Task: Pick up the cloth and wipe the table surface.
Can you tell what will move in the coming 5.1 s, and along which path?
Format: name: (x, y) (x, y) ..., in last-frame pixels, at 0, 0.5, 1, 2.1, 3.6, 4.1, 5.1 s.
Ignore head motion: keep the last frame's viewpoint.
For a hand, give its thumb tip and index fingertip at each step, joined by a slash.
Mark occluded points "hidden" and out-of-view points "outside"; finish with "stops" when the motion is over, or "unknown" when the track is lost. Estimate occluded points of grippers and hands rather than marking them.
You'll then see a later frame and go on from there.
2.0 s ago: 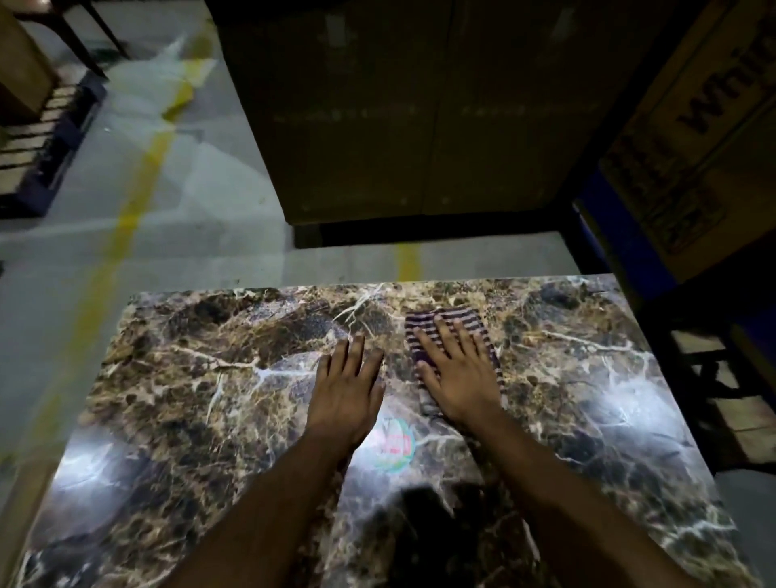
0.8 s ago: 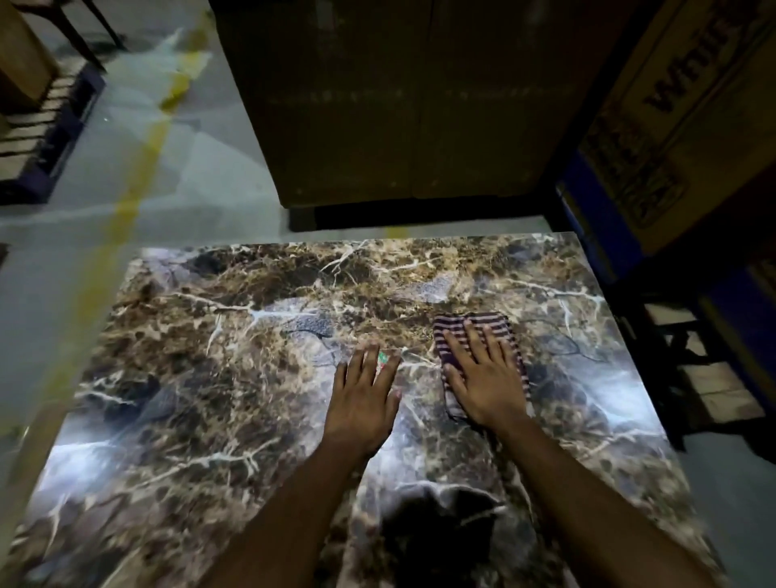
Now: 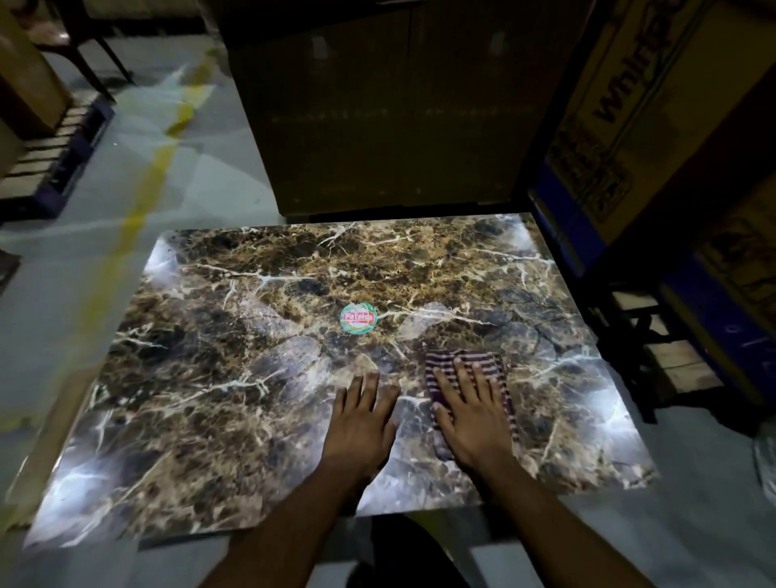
purple and white checked cloth: (469, 402) (478, 454) (527, 422) (511, 298) (521, 236) (510, 249) (568, 324)
left hand: (394, 421)/(392, 389) (402, 469)/(397, 428) (433, 451)/(422, 407) (456, 321)/(445, 296) (463, 259)/(455, 244) (478, 280)/(470, 261) (494, 340)/(489, 323)
right hand: (437, 404)/(440, 372) (446, 464)/(446, 423) (496, 416)/(499, 384) (484, 297)/(488, 273) (499, 234)/(499, 217) (488, 251)/(487, 234) (544, 323)/(541, 299)

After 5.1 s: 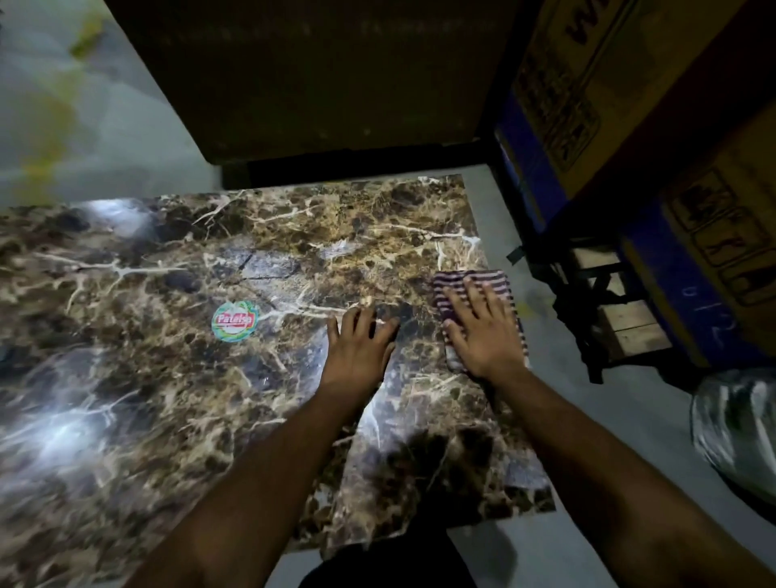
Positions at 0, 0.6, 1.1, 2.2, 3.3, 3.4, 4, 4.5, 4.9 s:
purple and white checked cloth: (479, 320) (457, 396) (497, 456) (232, 499) outside outside (35, 223) (210, 220) (366, 207)
left hand: (390, 343)/(390, 319) (387, 399)/(383, 360) (382, 468)/(375, 424) (126, 525)/(127, 482) outside outside (10, 318)/outside (142, 317)/(148, 289) (254, 299)/(255, 272)
right hand: (450, 321)/(453, 289) (428, 401)/(428, 360) (461, 458)/(463, 411) (188, 526)/(190, 472) outside outside outside (176, 220)/(189, 195) (338, 204)/(348, 181)

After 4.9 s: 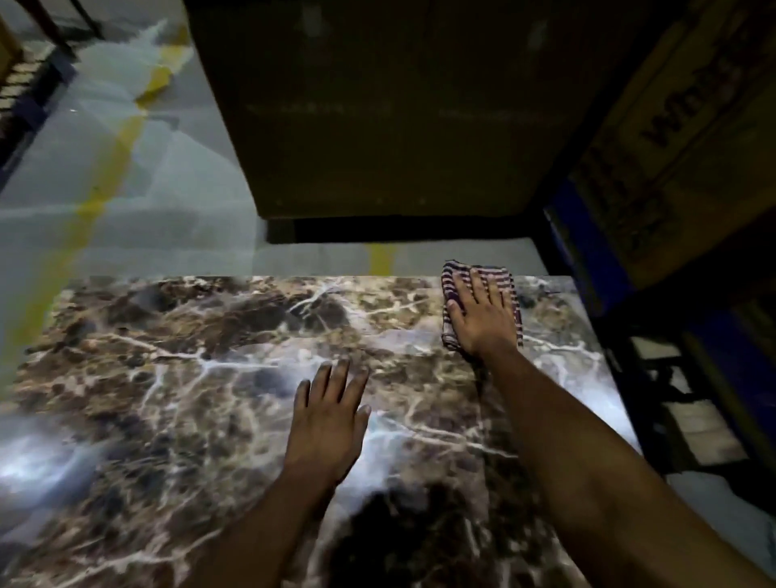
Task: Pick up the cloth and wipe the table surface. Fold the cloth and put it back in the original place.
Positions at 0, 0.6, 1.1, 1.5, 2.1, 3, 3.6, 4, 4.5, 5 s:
purple and white checked cloth: (481, 308) (597, 406) outside outside outside outside outside hidden hidden hidden
left hand: (364, 411)/(363, 376) (509, 470)/(499, 426) outside outside outside outside outside unknown
right hand: (453, 303)/(460, 276) (561, 396)/(585, 364) outside outside outside outside outside/(76, 452) unknown

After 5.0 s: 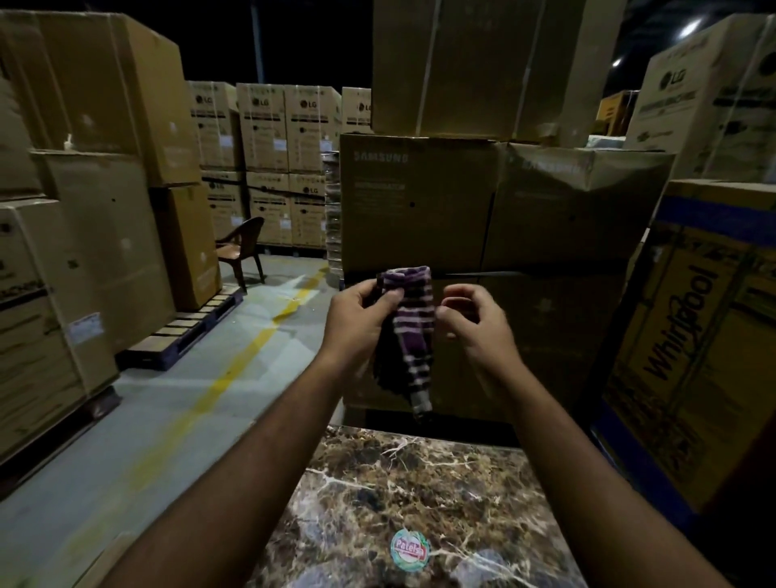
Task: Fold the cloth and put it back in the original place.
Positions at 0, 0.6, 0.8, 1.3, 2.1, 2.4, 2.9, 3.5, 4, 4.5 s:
purple and white checked cloth: (406, 336) (413, 347) (413, 355) (405, 391) (90, 536) (43, 584) outside outside outside outside
left hand: (396, 291)/(402, 284) (397, 295)/(406, 284) (400, 305)/(407, 298) (397, 357)/(366, 347) (44, 587)/(28, 582) outside outside outside outside outside
right hand: (434, 310)/(438, 292) (390, 387)/(400, 360) (387, 408)/(397, 392) (409, 387)/(427, 348) (119, 509)/(122, 491) (83, 554)/(90, 529) (107, 562)/(115, 554) outside outside (83, 587)/(94, 575)

